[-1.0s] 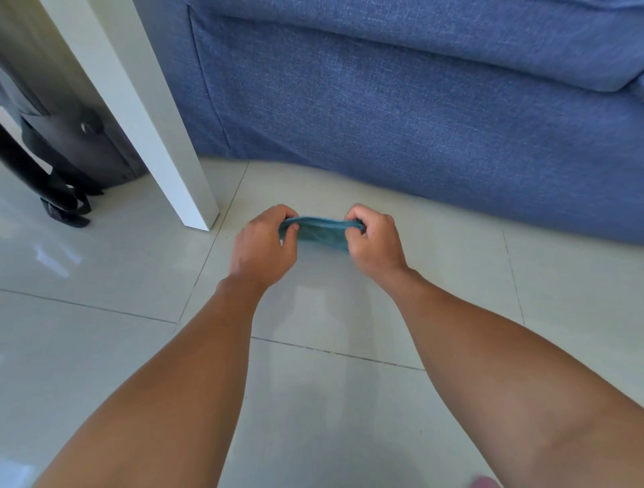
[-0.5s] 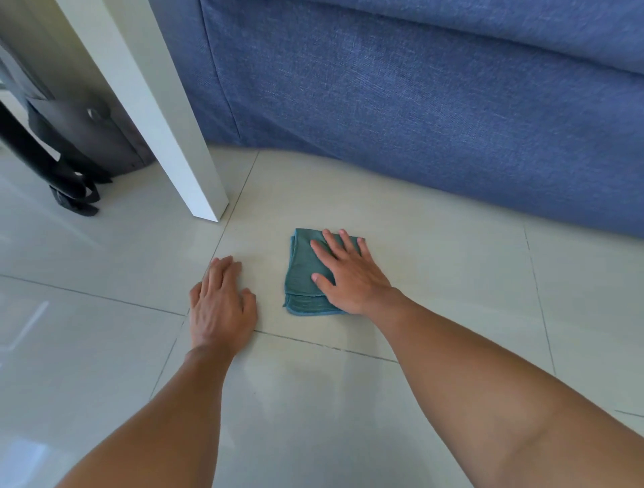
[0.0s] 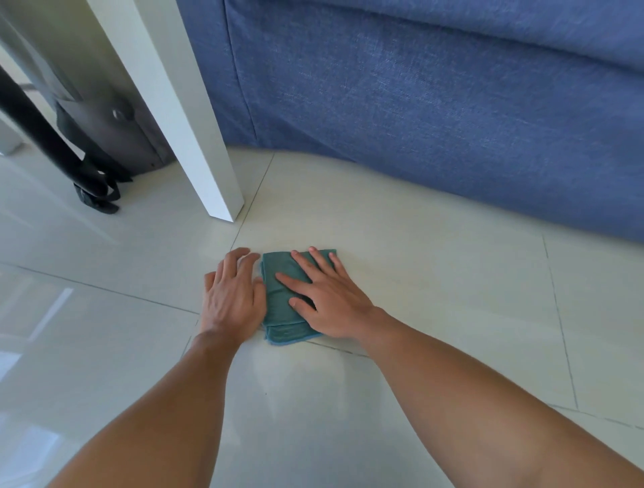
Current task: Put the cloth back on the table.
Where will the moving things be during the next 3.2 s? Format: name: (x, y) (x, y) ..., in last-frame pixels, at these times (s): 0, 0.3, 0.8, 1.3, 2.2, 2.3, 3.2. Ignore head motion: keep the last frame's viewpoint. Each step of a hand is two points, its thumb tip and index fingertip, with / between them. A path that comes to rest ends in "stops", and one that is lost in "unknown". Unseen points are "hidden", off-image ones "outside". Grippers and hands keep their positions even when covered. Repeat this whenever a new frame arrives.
folded teal cloth: (297, 296) (309, 295) (306, 285) (313, 287) (340, 9) outside hidden
left hand: (255, 278)/(256, 258) (286, 260)/(282, 245) (279, 248)/(271, 239) (297, 282)/(299, 260) outside outside unknown
right hand: (292, 293)/(280, 270) (340, 261)/(339, 243) (341, 254)/(341, 252) (334, 284)/(327, 260) (379, 15)/outside outside unknown

